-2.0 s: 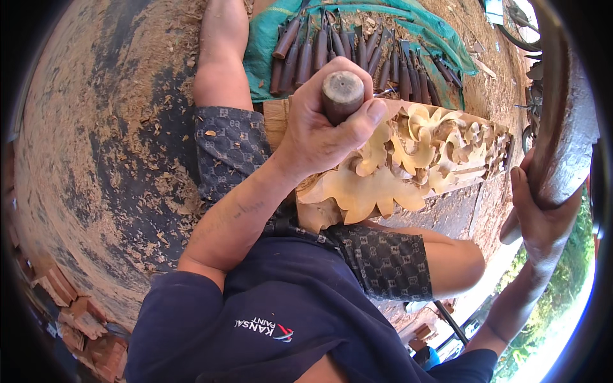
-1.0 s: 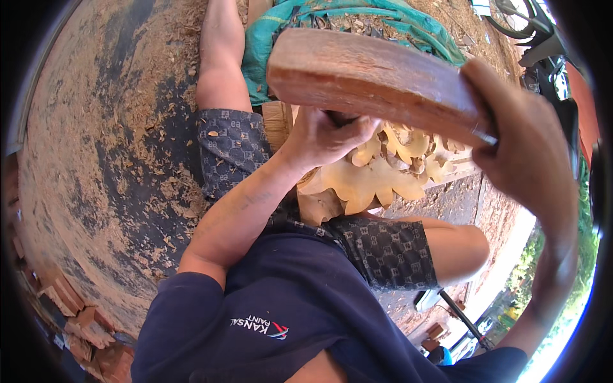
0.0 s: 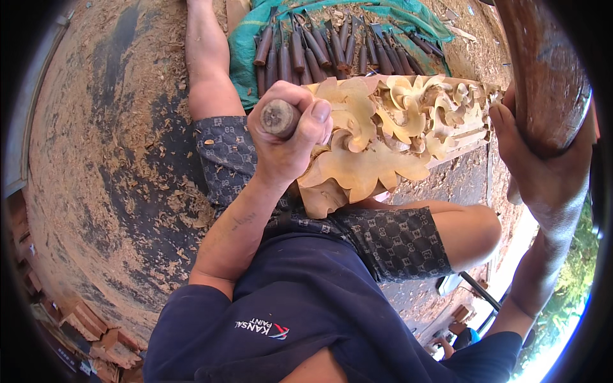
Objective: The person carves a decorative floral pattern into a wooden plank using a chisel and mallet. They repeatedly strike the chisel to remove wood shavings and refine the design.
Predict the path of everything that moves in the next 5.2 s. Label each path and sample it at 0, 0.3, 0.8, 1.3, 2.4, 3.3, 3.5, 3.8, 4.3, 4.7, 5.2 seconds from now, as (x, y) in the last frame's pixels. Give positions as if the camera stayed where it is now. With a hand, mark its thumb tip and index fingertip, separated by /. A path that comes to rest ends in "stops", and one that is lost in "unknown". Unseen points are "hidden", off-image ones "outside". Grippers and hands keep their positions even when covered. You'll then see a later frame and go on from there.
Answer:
wooden mallet: (546, 81) (334, 82) (381, 78) hidden (455, 63) (412, 120) (401, 155) hidden (434, 50) (368, 37) (283, 19)
wide chisel with wooden handle: (279, 118) (273, 123) (291, 122) (281, 112) (273, 157) hidden hidden hidden (272, 136) (263, 137) (265, 143)
left hand: (321, 106)/(309, 111) (315, 106)/(308, 116) (328, 108)/(320, 114) (321, 100)/(311, 108) (313, 132)/(306, 138) (288, 136)/(295, 115) (307, 137)/(310, 123) (302, 124)/(294, 104) (317, 116)/(311, 124) (303, 118)/(299, 123) (306, 132)/(303, 130)
right hand: (505, 112)/(522, 78) (463, 122)/(453, 53) (475, 89)/(461, 39) (458, 49)/(471, 7) (477, 130)/(496, 84) (455, 154)/(489, 110) (436, 144)/(440, 107) (410, 118)/(427, 41) (469, 131)/(482, 84) (472, 136)/(485, 73) (406, 112)/(407, 59)

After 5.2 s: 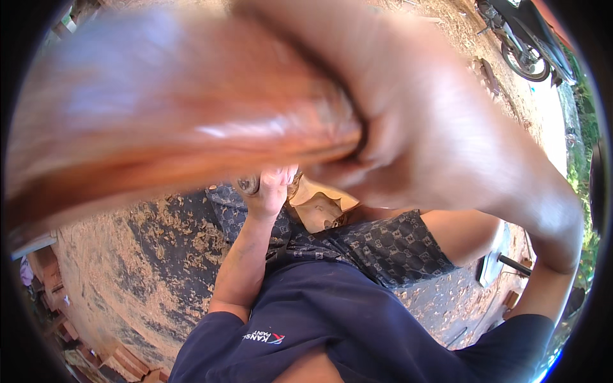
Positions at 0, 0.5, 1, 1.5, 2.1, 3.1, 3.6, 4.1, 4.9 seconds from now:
wooden mallet: (192, 115) (257, 170) (447, 59) (463, 65) (282, 67) (472, 163) (501, 193) (409, 140) (388, 126)
wide chisel with wooden handle: (249, 185) (231, 168) (207, 146) (258, 146) (272, 139) (281, 136) (274, 130) (233, 154) (228, 168)
left hand: (280, 168)/(278, 167) (270, 165)/(270, 148) (214, 123)/(212, 136) (287, 128)/(279, 138) (304, 135)/(299, 125) (294, 148)/(278, 141) (287, 142)/(275, 134) (248, 155)/(231, 158) (243, 163)/(232, 170)
right hand: (315, 137)/(288, 97) (312, 147)/(294, 133) (464, 123)/(478, 84) (468, 124)/(482, 87) (411, 104)/(358, 41) (461, 204)/(478, 181) (463, 196)/(476, 177) (447, 134)/(457, 108) (432, 93)/(434, 71)

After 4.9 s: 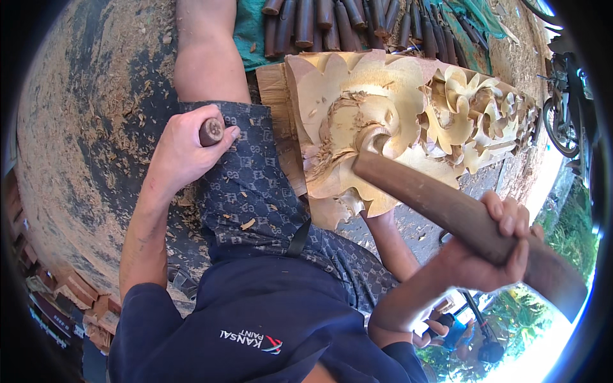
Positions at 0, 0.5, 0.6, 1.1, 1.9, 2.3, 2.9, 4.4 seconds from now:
wooden mallet: (465, 222) (469, 217) (472, 218) (457, 242) (469, 317) (497, 301) (553, 244) (528, 335)
wide chisel with wooden handle: (212, 131) (214, 128) (215, 127) (295, 183) outside hidden hidden hidden
left hand: (236, 129)/(216, 134) (234, 126)/(217, 131) (236, 126)/(217, 131) (312, 192)/(330, 145) (317, 2)/(324, 2) (337, 26)/(368, 26) (263, 35)/(285, 27) (481, 283)/(498, 262)
right hand: (528, 259)/(546, 237) (529, 247)/(555, 219) (524, 240)/(551, 213) (458, 241)/(468, 221) (492, 339)/(499, 327) (513, 326)/(527, 312) (548, 253)/(561, 225) (503, 274)/(511, 274)

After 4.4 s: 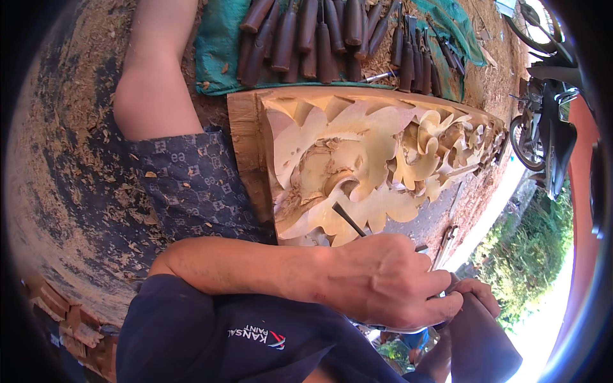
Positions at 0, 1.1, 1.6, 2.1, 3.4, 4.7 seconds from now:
wooden mallet: (479, 340) (492, 284) (514, 322) (513, 339) (521, 329) (484, 315)
narrow chisel with wooden handle: (369, 239) (423, 255) (377, 241) (366, 230) (368, 238) (354, 213)
left hand: (426, 308)/(441, 294) (428, 254)/(422, 236) (423, 305)/(435, 292) (419, 291)/(410, 280) (414, 298)/(413, 295) (425, 296)/(398, 288)
right hand: (453, 288)/(460, 289) (437, 300)/(449, 283) (462, 307)/(471, 294) (456, 313)/(484, 298) (467, 303)/(481, 298) (432, 289)/(441, 291)

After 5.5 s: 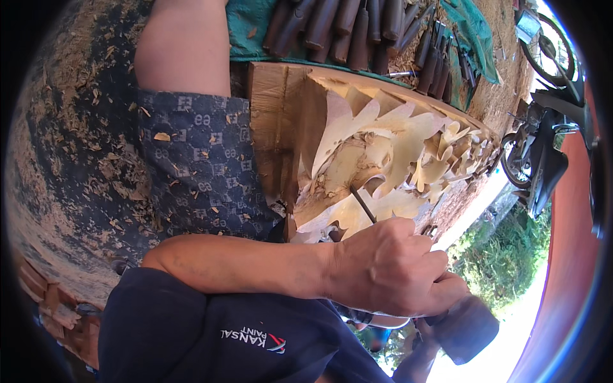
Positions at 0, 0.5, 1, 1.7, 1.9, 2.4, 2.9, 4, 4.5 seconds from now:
wooden mallet: (464, 328) (497, 321) (463, 338) (483, 248) (457, 230) (432, 231) (465, 244) (439, 255) (438, 260)
narrow chisel with wooden handle: (381, 230) (371, 240) (385, 227) (327, 271) (302, 215) (298, 216) (295, 180) (208, 139) (208, 138)
left hand: (434, 280)/(425, 280) (427, 293)/(417, 289) (431, 279)/(421, 276) (331, 259)/(330, 236) (306, 221)/(345, 156) (305, 213)/(334, 161) (313, 173)/(300, 164) (225, 126)/(190, 142) (225, 126)/(191, 142)
right hand: (414, 298)/(441, 281) (431, 305)/(443, 296) (430, 302)/(459, 289) (454, 264)/(479, 260) (436, 261)/(464, 246) (425, 264)/(453, 247) (434, 267)/(458, 257) (480, 291)/(498, 274) (478, 296)/(499, 279)

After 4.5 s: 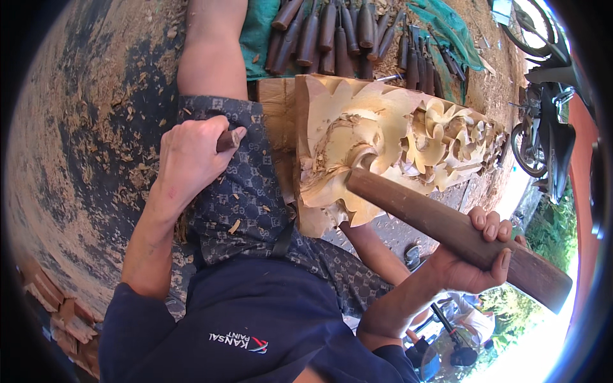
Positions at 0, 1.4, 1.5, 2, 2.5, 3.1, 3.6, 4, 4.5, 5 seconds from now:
wooden mallet: (455, 235) (429, 262) (425, 266) (424, 258) (424, 254) (438, 209) (448, 181) (440, 181) (444, 176) (441, 163)
narrow chisel with wooden handle: (228, 140) (270, 198) (301, 184) (310, 192) (313, 186) (347, 177) (346, 36) hidden hidden hidden
chisel with thick dark handle: (364, 27) (364, 27) (364, 27) (364, 27) (364, 27) (364, 27) (364, 27) (364, 27) (374, 22) (471, 43)
left hand: (243, 130)/(214, 143) (283, 215)/(277, 189) (306, 199)/(325, 160) (320, 213)/(326, 172) (323, 193)/(334, 160) (346, 167)/(359, 148) (340, 38)/(351, 33) (354, 61)/(359, 58) (352, 40)/(358, 45) (520, 38)/(498, 24)
right hand: (506, 261)/(525, 239) (422, 275)/(436, 261) (424, 282)/(438, 264) (430, 282)/(441, 261) (431, 281)/(445, 257) (418, 227)/(433, 216) (429, 202)/(433, 189) (420, 202)/(426, 189) (424, 201)/(428, 189) (427, 199)/(433, 174)

